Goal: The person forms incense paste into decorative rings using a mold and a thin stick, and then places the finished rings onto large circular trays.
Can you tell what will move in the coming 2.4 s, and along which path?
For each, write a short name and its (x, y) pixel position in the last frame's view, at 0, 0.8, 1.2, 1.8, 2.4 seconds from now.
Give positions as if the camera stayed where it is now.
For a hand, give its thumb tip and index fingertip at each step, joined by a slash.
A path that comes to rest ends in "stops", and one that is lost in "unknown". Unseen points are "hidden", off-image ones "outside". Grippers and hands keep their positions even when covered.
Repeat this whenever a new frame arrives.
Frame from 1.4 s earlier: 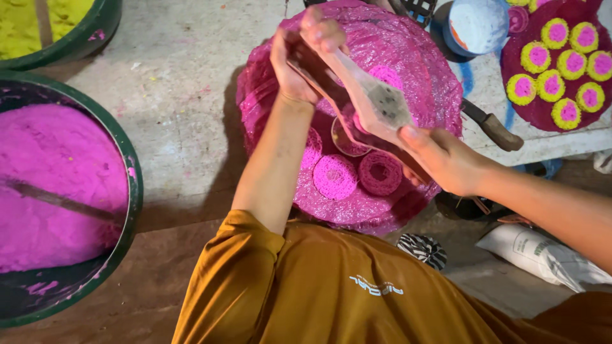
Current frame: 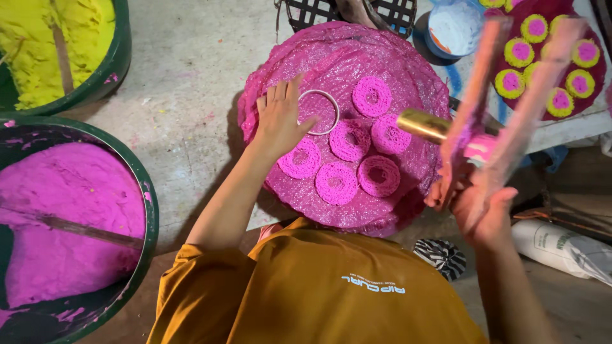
wooden hand press with brass barrel: (478, 143) (316, 96) (336, 87) (346, 84) (459, 89)
left hand: (318, 122)/(299, 71) (213, 40)/(241, 48) (250, 37)/(265, 46) (268, 43)/(277, 47) (328, 135)/(310, 77)
right hand: (520, 195)/(447, 171) (356, 99)/(373, 137) (366, 93)/(385, 122) (379, 91)/(394, 116) (490, 136)/(430, 128)

